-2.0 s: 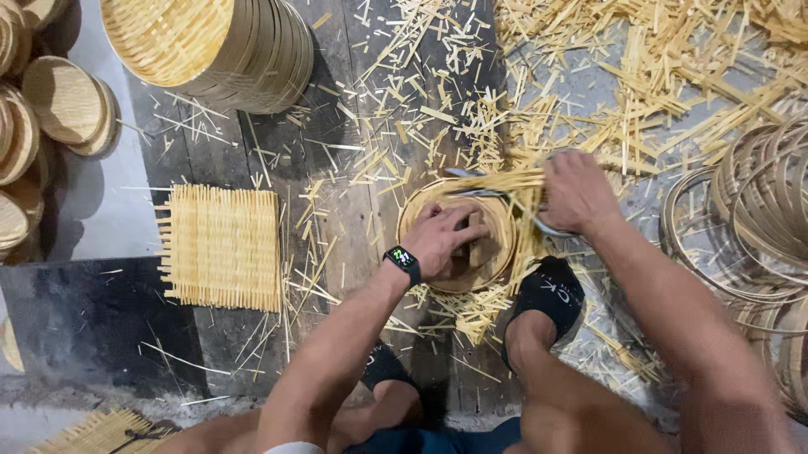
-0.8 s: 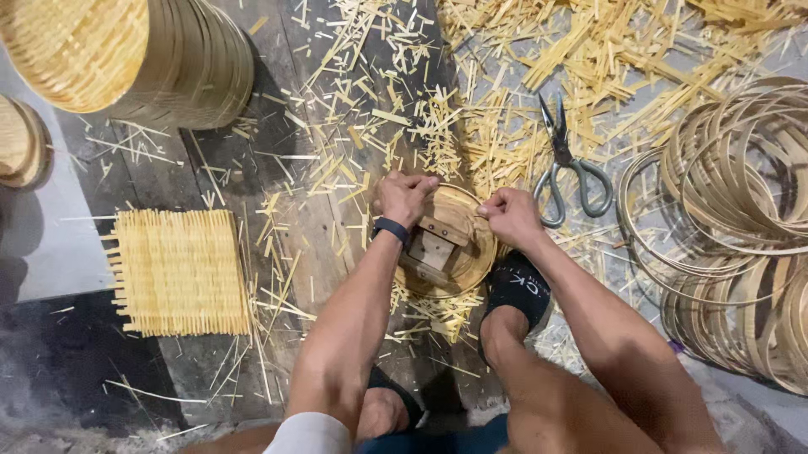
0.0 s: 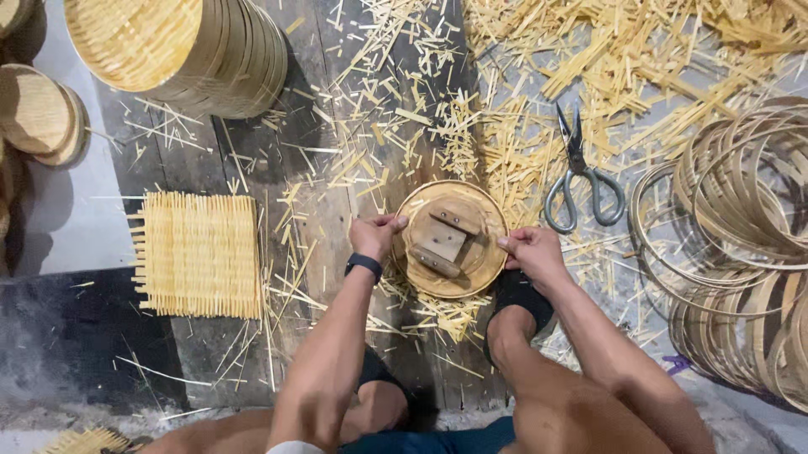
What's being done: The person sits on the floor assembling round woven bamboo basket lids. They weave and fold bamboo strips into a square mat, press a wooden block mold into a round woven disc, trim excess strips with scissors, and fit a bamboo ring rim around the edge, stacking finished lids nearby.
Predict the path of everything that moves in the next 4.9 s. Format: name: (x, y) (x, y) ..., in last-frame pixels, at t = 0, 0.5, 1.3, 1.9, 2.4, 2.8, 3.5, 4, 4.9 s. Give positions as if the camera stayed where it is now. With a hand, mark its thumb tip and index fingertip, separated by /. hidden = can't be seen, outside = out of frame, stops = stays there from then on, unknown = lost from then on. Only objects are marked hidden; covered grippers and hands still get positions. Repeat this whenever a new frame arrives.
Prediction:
round wooden mold with block handle: (448, 240) (448, 230) (463, 211) (533, 228) (522, 230) (525, 223) (520, 221) (503, 216) (420, 212)
round woven bamboo lid: (451, 240) (449, 229) (442, 203) (406, 197) (324, 63) outside outside outside outside
left hand: (402, 219)/(392, 219) (419, 259)/(421, 257) (404, 204)/(408, 203) (444, 202)/(424, 181) (324, 150)/(335, 142) (180, 73)/(176, 40) (171, 56)/(180, 33) (295, 109)/(285, 88) outside
right hand: (500, 237)/(503, 239) (493, 255)/(493, 262) (476, 213)/(468, 198) (562, 235)/(540, 208) (552, 234)/(530, 216) (561, 225)/(542, 209) (557, 221)/(538, 204) (549, 216)/(522, 199) outside

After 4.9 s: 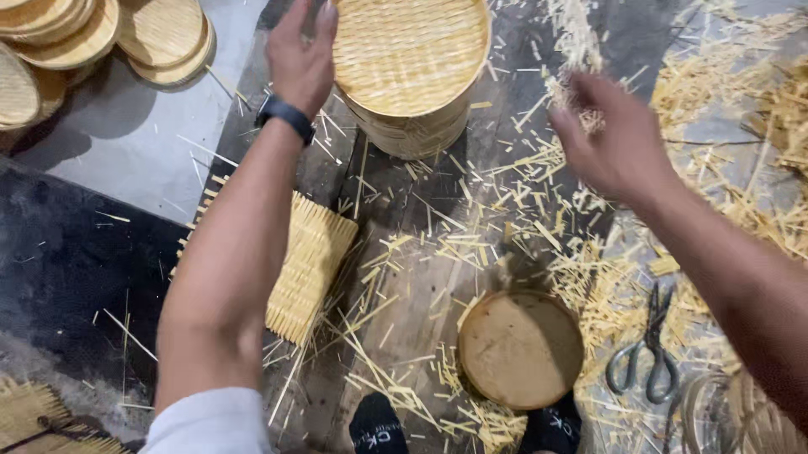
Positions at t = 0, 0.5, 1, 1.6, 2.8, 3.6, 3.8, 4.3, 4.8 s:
round woven bamboo lid: (408, 44) (405, 64) (397, 87) stops
woven bamboo mat: (278, 259) (278, 259) (278, 259) (262, 256) (514, 355) (522, 371) stops
right hand: (564, 122)/(577, 85) (491, 39)/(488, 40) (558, 129)/(551, 116) outside (556, 369)/(568, 359) outside outside outside outside

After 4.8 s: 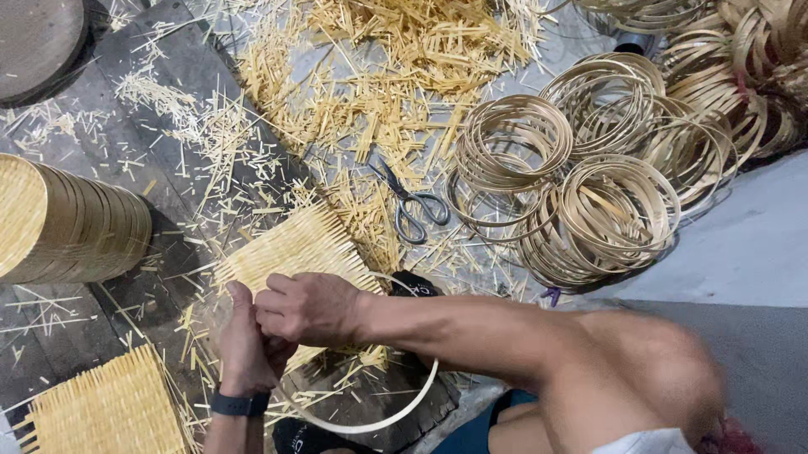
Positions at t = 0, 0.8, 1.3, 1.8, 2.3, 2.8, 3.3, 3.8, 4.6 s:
thin bamboo ring: (353, 353) (298, 282) (276, 272) (311, 273) stops
left hand: (231, 283)/(258, 327) (206, 275)/(221, 301) (183, 304)/(197, 282) (262, 303)/(258, 302) (262, 300)/(253, 299) (267, 298)/(261, 299) (270, 302)/(263, 301) (275, 236)/(273, 230) (274, 237)/(276, 235)
right hand: (270, 331)/(277, 315) (326, 194)/(319, 215) (326, 227)/(322, 221) (350, 241)/(350, 227) (346, 240)/(346, 231) (346, 240)/(348, 232) (346, 238)/(349, 231) (318, 339)/(294, 293) (305, 318)/(286, 288)

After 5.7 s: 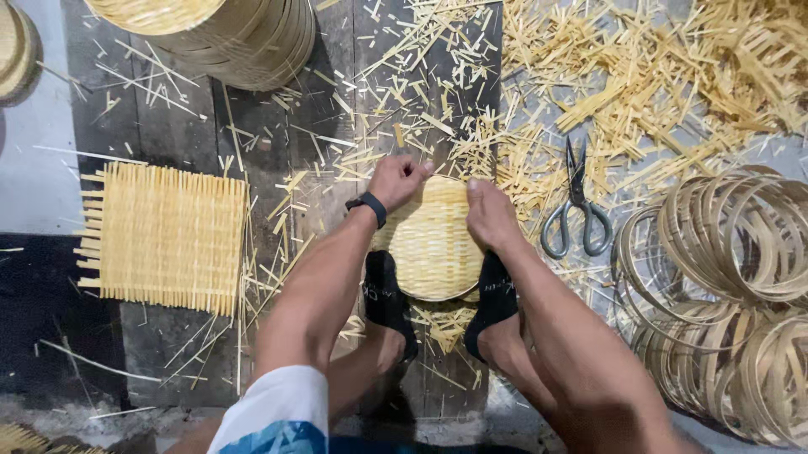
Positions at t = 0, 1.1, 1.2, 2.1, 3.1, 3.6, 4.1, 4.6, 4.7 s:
large metal scissors: (577, 202) (577, 202) (576, 203) (553, 242) (530, 239) (526, 234) (502, 221) (518, 225) (518, 224)
round wooden mold with block handle: hidden (445, 233) (431, 232) (443, 238) (440, 242) (450, 249) (451, 253) stops
woven bamboo mat: (436, 237) (445, 244) (432, 238) (439, 241) (437, 245) (449, 252) stops
thin bamboo ring: (436, 238) (444, 242) (431, 236) (439, 241) (437, 245) (449, 251) (448, 254) stops
left hand: (433, 164)/(415, 179) (418, 265)/(419, 253) (402, 274)/(399, 246) (464, 274)/(456, 189) (473, 250)/(439, 205) (468, 273)/(451, 212) (455, 288)/(461, 222) (452, 283)/(458, 218) (448, 283)/(464, 222)
right hand: (471, 182)/(476, 189) (608, 248)/(617, 240) (573, 244)/(587, 231) (532, 262)/(536, 269) (520, 265)/(546, 261) (531, 248)/(553, 232) (523, 233)/(543, 222) (529, 235)/(547, 223) (531, 235)/(551, 220)

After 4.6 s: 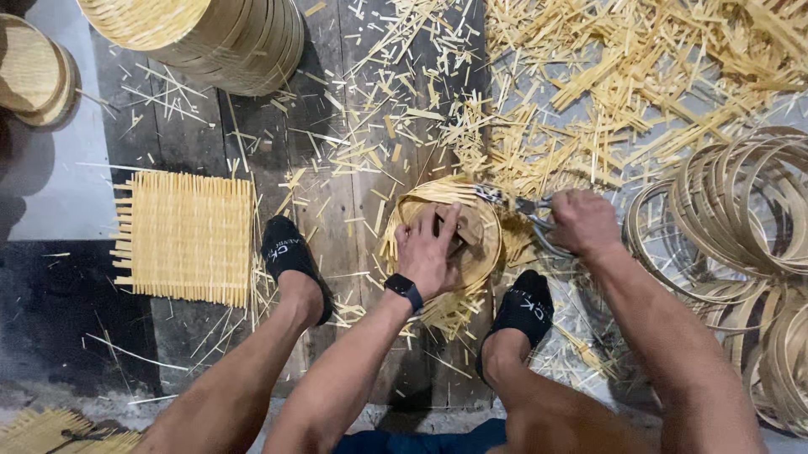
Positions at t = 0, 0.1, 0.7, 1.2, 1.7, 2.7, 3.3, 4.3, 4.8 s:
large metal scissors: (524, 208) (524, 207) (512, 208) (526, 215) (522, 213) (501, 203) (515, 203) (504, 204) (505, 204)
left hand: (454, 269)/(453, 202) (450, 270)/(460, 205) (447, 261)/(475, 219) (472, 270)/(459, 217) (458, 288)/(472, 235) (463, 283)/(467, 219) (479, 255)/(445, 206) (472, 267)/(425, 206) (454, 275)/(442, 206)

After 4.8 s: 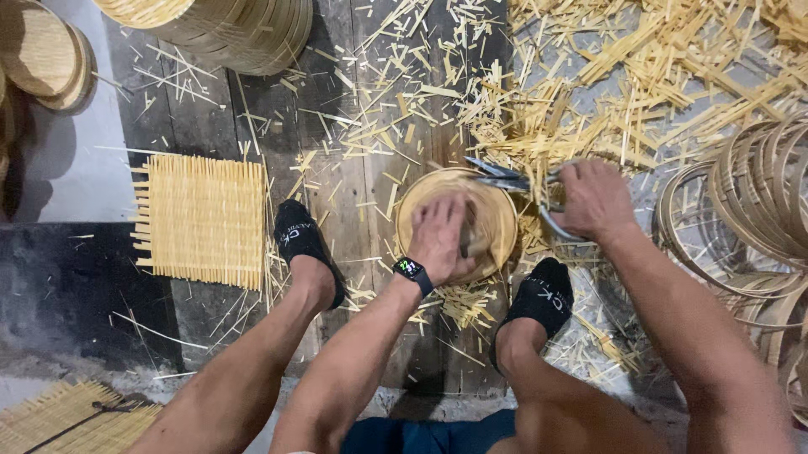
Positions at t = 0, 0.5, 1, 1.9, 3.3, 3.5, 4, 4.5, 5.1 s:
large metal scissors: (528, 185) (525, 190) (529, 194) (585, 180) stops
round wooden mold with block handle: (457, 228) (463, 232) (456, 237) (469, 249) (465, 210) (465, 207) (464, 204) (469, 211) (452, 215)
woven bamboo mat: (456, 228) (462, 231) (455, 237) (471, 248) (466, 209) (466, 207) (464, 208) (466, 211) (444, 209)
thin bamboo ring: (456, 228) (462, 231) (455, 237) (471, 246) (466, 209) (466, 207) (464, 208) (466, 211) (444, 209)
left hand: (472, 260)/(460, 188) (487, 258)/(475, 201) (476, 257)/(493, 233) (480, 193)/(473, 188) (443, 250)/(446, 250) (443, 248)/(448, 245) (394, 191)/(421, 189) (407, 183)/(416, 179) (387, 180)/(397, 204)
right hand: (547, 201)/(570, 179) (543, 208)/(569, 173) (547, 206)/(568, 191) (517, 229)/(524, 225) (506, 241)/(499, 249) (506, 241)/(500, 248) (504, 247)/(498, 251) (486, 243)/(541, 195) (434, 249)/(456, 185)

